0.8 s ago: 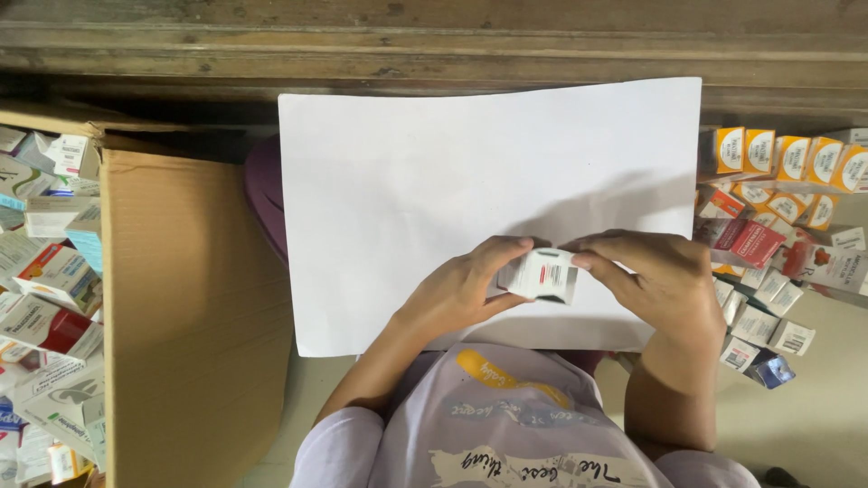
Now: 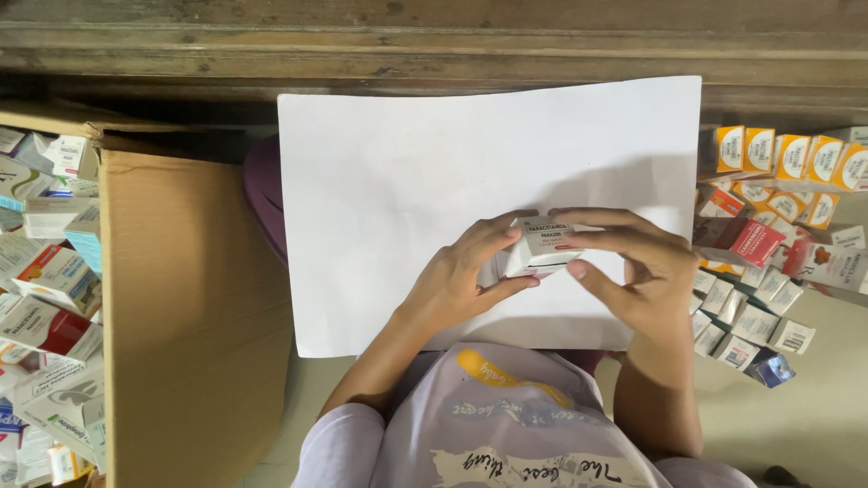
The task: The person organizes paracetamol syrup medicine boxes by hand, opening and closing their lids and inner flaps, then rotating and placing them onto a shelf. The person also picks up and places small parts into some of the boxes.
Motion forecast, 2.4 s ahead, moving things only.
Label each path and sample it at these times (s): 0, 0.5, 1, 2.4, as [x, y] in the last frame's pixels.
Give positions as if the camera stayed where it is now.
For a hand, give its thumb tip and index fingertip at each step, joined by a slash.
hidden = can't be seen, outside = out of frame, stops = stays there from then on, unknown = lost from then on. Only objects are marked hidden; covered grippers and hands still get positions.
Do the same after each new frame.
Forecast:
left hand: [534, 285]/[519, 222] [534, 292]/[511, 224] [534, 290]/[541, 246] [538, 290]/[538, 249]
right hand: [567, 262]/[571, 240] [572, 264]/[583, 247] [565, 268]/[576, 256] [559, 268]/[572, 260]

